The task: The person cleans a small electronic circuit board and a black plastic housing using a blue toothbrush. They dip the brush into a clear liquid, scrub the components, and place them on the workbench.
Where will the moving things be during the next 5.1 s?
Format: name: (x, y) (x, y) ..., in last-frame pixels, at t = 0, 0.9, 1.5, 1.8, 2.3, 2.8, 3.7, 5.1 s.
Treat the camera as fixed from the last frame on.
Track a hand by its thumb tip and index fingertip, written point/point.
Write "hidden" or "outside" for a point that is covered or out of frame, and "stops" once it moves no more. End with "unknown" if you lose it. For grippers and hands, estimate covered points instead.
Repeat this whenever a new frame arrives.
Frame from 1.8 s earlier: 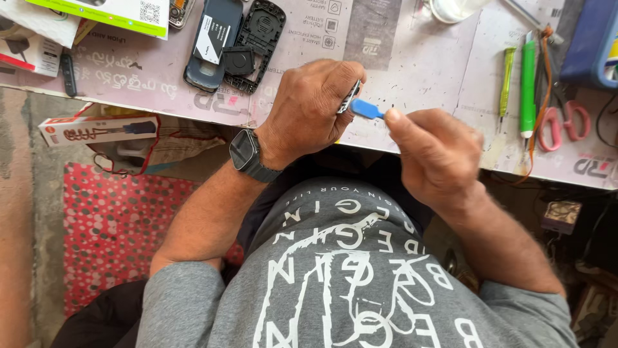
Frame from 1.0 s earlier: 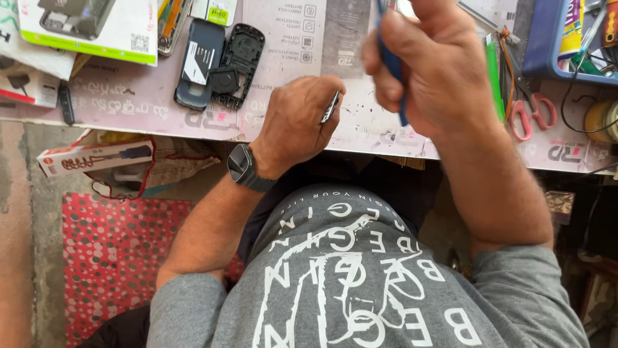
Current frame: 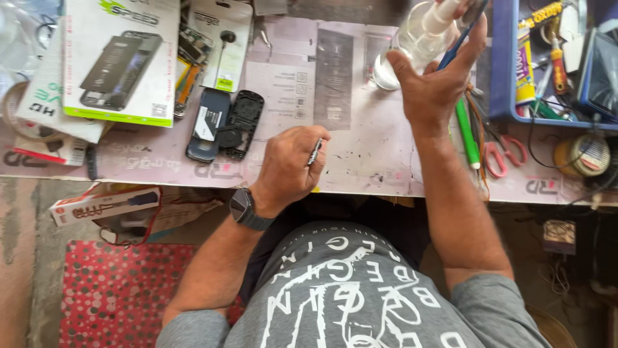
blue toothbrush: (461, 39) (507, 59) (358, 126) (348, 154) (348, 158) (352, 159) (361, 154) (357, 160)
clear plastic bottle: (413, 41) (399, 71) stops
left hand: (323, 143)/(325, 139) (323, 139)/(323, 134) (318, 140)/(318, 127) (318, 146)/(314, 130) (322, 150)/(316, 133) (327, 149)/(323, 132) (331, 145)/(327, 136) (338, 151)/(333, 140)
right hand: (388, 60)/(471, 21) (452, 75)/(486, 49) (357, 140)/(354, 119) (348, 164)/(335, 149) (350, 167)/(338, 153) (352, 166)/(342, 153) (354, 162)/(345, 147) (356, 165)/(351, 152)

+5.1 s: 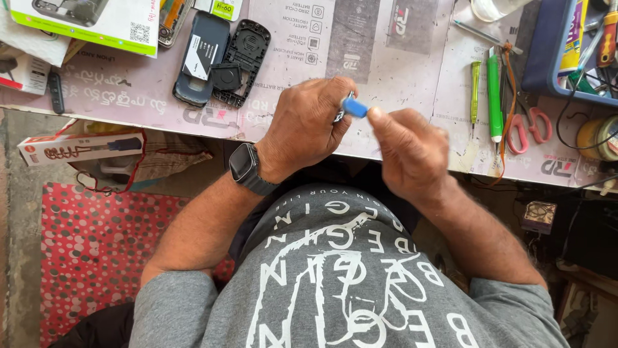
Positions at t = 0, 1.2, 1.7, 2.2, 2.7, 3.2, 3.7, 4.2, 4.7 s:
blue toothbrush: (380, 119) (380, 121) (392, 130) (383, 133) (389, 127) (386, 129) (384, 138) stops
small phone circuit board: (342, 110) (341, 115) (340, 113) (344, 115) (344, 116) (345, 123) stops
right hand: (376, 126)/(376, 108) (372, 125)/(372, 106) (388, 131)/(379, 116) (384, 135)/(376, 120) (382, 132)/(379, 117) (385, 131)/(383, 114) (384, 138)/(380, 121) (382, 136)/(376, 121) (380, 138)/(374, 122)

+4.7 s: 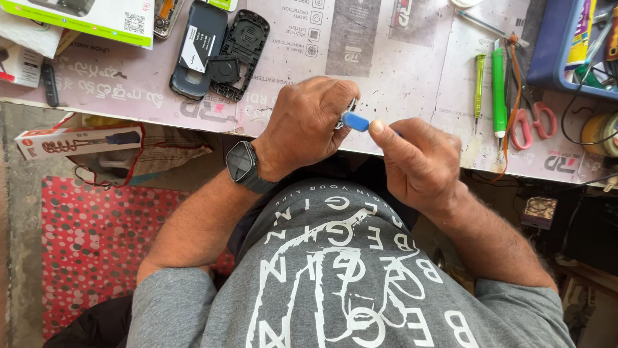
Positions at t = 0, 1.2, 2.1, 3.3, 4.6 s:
blue toothbrush: (382, 130) (374, 124) (370, 128) (600, 171) (376, 94)
small phone circuit board: (346, 114) (349, 111) (348, 106) (321, 89) (330, 95)
left hand: (354, 110)/(353, 91) (366, 111)/(356, 93) (361, 104)/(352, 90) (341, 74)/(352, 88) (352, 96)/(357, 111)
right hand: (382, 130)/(376, 114) (364, 132)/(373, 111) (368, 128)/(367, 111) (428, 134)/(442, 118) (384, 102)/(372, 80)

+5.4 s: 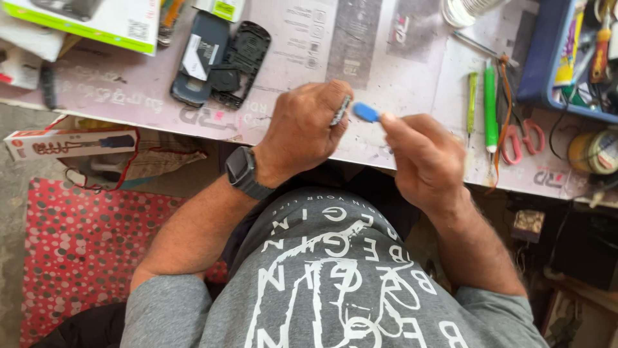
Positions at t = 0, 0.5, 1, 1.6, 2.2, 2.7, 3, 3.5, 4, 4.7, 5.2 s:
blue toothbrush: (391, 123) (439, 118) (381, 125) (386, 132) (388, 135) outside (535, 155) (393, 124) (394, 115) (387, 124) (393, 112)
left hand: (348, 109)/(348, 95) (346, 104)/(348, 91) (347, 111)/(349, 95) (350, 116)/(353, 98) (355, 115)/(355, 101) (357, 95)/(357, 91) (357, 92)/(357, 88) (357, 110)/(359, 97) (356, 105)/(356, 91) (360, 106)/(356, 91) (364, 103)/(359, 91)
right hand: (387, 130)/(379, 113) (420, 115)/(413, 103) (381, 127)/(375, 111) (387, 135)/(381, 117) (392, 143)/(388, 128) outside (455, 137)/(462, 128) (402, 132)/(391, 115) (396, 125)/(386, 110) (392, 127)/(379, 110) (392, 124)/(381, 108)

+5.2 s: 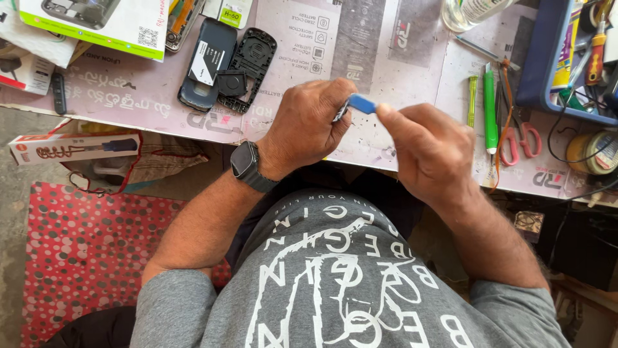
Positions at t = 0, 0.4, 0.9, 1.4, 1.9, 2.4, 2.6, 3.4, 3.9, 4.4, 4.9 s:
blue toothbrush: (388, 114) (387, 116) (574, 142) (391, 114) (392, 121) (387, 120) (385, 121) (389, 126) (391, 129) (410, 114) (360, 117)
small phone circuit board: (342, 110) (343, 111) (351, 110) (345, 109) (345, 112) (344, 112) (340, 113) (341, 120) (346, 127) (329, 115) (326, 115)
left hand: (360, 106)/(356, 95) (355, 110)/(355, 97) (355, 109)/(358, 96) (355, 111)/(356, 96) (353, 109)/(354, 98) (351, 111)/(350, 98) (349, 112)/(348, 98) (347, 116)/(347, 101) (352, 120)/(355, 106) (331, 82)/(354, 97) (291, 66)/(357, 86)
right hand: (388, 126)/(377, 110) (382, 130)/(378, 112) outside/(598, 123) (384, 128)/(382, 110) (387, 124)/(380, 108) (386, 131)/(376, 114) (388, 134)/(375, 117) (391, 137)/(376, 123) (393, 132)/(387, 116) (402, 122)/(407, 103) (372, 129)/(359, 106)

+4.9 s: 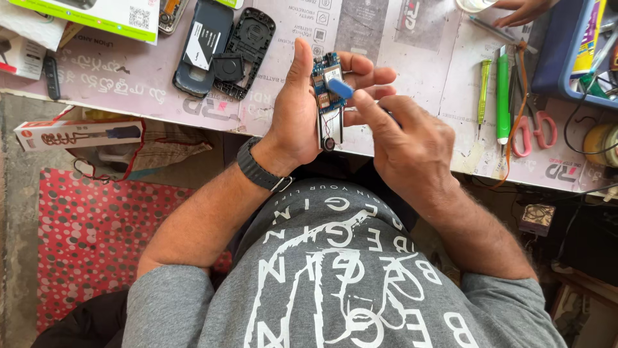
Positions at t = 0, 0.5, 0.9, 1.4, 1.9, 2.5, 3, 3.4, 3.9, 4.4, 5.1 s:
blue toothbrush: (365, 102) (498, 76) (387, 74) (394, 72) (428, 141) (428, 171) (425, 178) (430, 131) (438, 75) (445, 71) (462, 109)
small phone circuit board: (329, 100) (328, 98) (336, 110) (348, 125) (352, 138) (353, 141) (355, 144) (354, 137) (362, 121) (365, 118) (375, 111)
left hand: (292, 45)/(363, 69) (283, 43)/(365, 67) (292, 42)/(387, 74) (314, 67)/(393, 91) (315, 87)/(391, 114) (310, 89)/(386, 116) (326, 96)/(396, 119) (324, 86)/(401, 129) (326, 49)/(407, 116) (317, 43)/(405, 112) (302, 41)/(387, 86)
right hand: (378, 116)/(365, 90) (466, 84)/(472, 66) (369, 94)/(382, 68) (370, 102)/(375, 70) (389, 141)/(397, 128) (398, 148)/(400, 145) (395, 161)/(396, 154) (392, 141)/(403, 117) (393, 105)/(402, 80) (401, 104)/(406, 76) (400, 109)/(415, 95)

